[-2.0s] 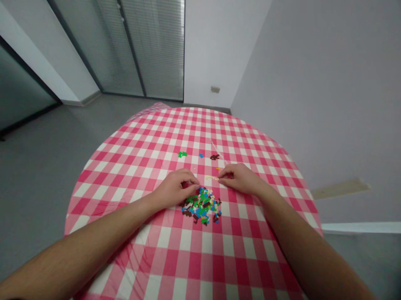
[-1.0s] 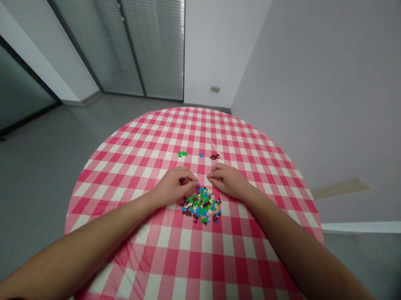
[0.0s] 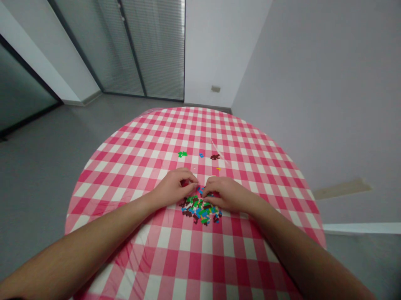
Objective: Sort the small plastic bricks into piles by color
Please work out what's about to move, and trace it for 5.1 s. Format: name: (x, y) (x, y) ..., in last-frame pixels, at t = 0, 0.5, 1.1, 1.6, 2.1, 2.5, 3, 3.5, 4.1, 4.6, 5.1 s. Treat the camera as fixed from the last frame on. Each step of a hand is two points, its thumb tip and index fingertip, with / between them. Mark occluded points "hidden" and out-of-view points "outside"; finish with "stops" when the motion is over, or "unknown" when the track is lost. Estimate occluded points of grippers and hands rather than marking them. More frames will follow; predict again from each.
right hand: (206, 199)/(202, 200) (206, 197)/(206, 195) (211, 179)/(206, 179) (205, 185)/(204, 180) (203, 187)/(203, 179) (204, 186)/(204, 177) (203, 187)/(204, 178) (203, 183)/(204, 179) (204, 182)/(204, 179) (203, 185)/(200, 181) (203, 183)/(199, 182)

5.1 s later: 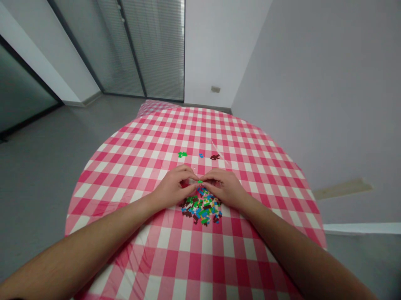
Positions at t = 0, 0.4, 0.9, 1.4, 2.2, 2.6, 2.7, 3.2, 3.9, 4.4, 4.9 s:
small green brick: (200, 182) (179, 158) (176, 161) (179, 159) stops
small blue brick: hidden hidden hidden hidden hidden hidden hidden hidden (203, 193) (202, 194) (203, 181)
left hand: (199, 184)/(200, 181) (178, 161)/(178, 161) (176, 163)/(173, 164) (176, 164)/(178, 160) (183, 167)/(187, 168) (187, 172)/(191, 174) (187, 173)/(191, 174) (187, 173)/(191, 174) (187, 174)/(192, 176) (188, 174)/(193, 176) (200, 184)/(201, 184)
right hand: (203, 183)/(199, 182) (206, 179)/(201, 178) (209, 177)/(204, 177) (204, 186)/(200, 186) (203, 194)/(201, 197) (203, 195)/(201, 197) (202, 195)/(199, 194) (201, 199)/(201, 201) (206, 194)/(203, 198) (204, 193)/(202, 197) (205, 183)/(207, 182)

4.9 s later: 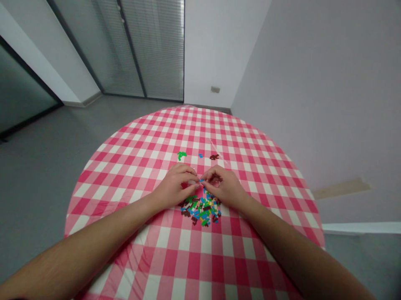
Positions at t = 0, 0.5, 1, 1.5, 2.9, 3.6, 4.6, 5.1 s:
small blue brick: (202, 181) (199, 182) (192, 174) (183, 162) (198, 156) stops
left hand: (200, 184)/(201, 183) (197, 182)/(199, 182) (190, 174)/(191, 174) (182, 163)/(183, 166) (193, 155)/(196, 159) (196, 154)/(196, 158) (203, 174)/(206, 175) (203, 175)/(205, 175)
right hand: (204, 183)/(206, 181) (203, 185)/(208, 185) (210, 187)/(207, 188) (207, 189)/(206, 192) (205, 190)/(204, 193) (211, 181)/(208, 184) (210, 176)/(213, 175) (210, 176)/(210, 174)

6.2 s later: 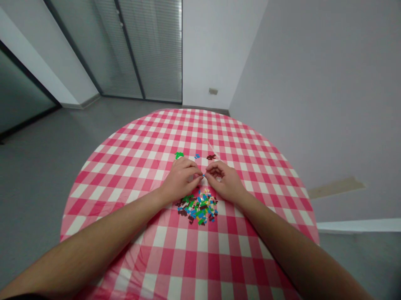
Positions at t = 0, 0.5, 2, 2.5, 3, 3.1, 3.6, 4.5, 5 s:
small blue brick: (204, 176) (205, 174) (202, 172) (184, 155) (193, 158) stops
small blue brick: hidden hidden hidden hidden hidden hidden hidden (197, 198) (201, 181)
left hand: (202, 175)/(202, 176) (201, 174)/(203, 175) (201, 173)/(201, 173) (182, 155)/(183, 155) (189, 157)/(192, 159) (190, 157)/(193, 160) (191, 155)/(195, 158) (192, 169)/(195, 172) (194, 176)/(196, 179)
right hand: (206, 175)/(207, 172) (207, 174)/(207, 171) (205, 173)/(205, 169) (200, 191)/(199, 193) (202, 190)/(199, 194) (202, 190)/(198, 194) (202, 191)/(198, 195) (202, 197)/(196, 200) (205, 180)/(202, 182)

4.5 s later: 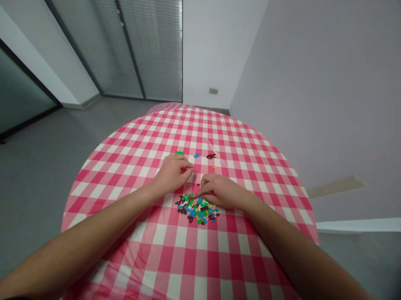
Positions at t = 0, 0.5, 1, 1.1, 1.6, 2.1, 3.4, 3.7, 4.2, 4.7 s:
small blue brick: (196, 197) (201, 179) (201, 172) (200, 172) (199, 172) (199, 172) (199, 174) (195, 169) (188, 160) (194, 157)
left hand: (191, 167)/(194, 171) (194, 175)/(196, 178) (196, 175)/(198, 175) (197, 175)/(198, 174) (197, 174)/(198, 174) (198, 175)/(198, 174) (198, 175)/(199, 176) (193, 168)/(194, 169) (186, 159)/(187, 160) (191, 157)/(192, 159)
right hand: (202, 196)/(196, 199) (205, 179)/(201, 181) (205, 171)/(204, 174) (204, 172)/(203, 175) (203, 173)/(201, 177) (203, 173)/(202, 177) (202, 176)/(200, 178) (207, 172)/(203, 172) (209, 170)/(205, 165) (209, 170)/(205, 166)

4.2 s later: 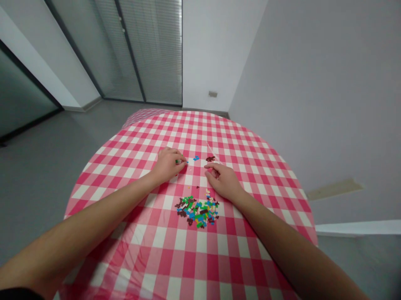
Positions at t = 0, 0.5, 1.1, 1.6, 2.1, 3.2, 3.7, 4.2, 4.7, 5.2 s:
small blue brick: (187, 163) (193, 160) stops
small blue brick: hidden hidden hidden hidden hidden (203, 174) (197, 178) stops
left hand: (186, 161)/(187, 163) (190, 159)/(191, 161) (193, 159)/(193, 161) (192, 171)/(193, 175) (192, 189)/(195, 193) (194, 182)/(196, 179) (195, 180)/(196, 179) stops
right hand: (208, 172)/(204, 168) (209, 173)/(205, 169) (200, 196)/(197, 198) (204, 205)/(197, 208) (203, 205)/(195, 207) (202, 175)/(204, 171) (199, 178)/(203, 171) (198, 180)/(196, 177) (198, 178)/(196, 181) (198, 178)/(196, 178)

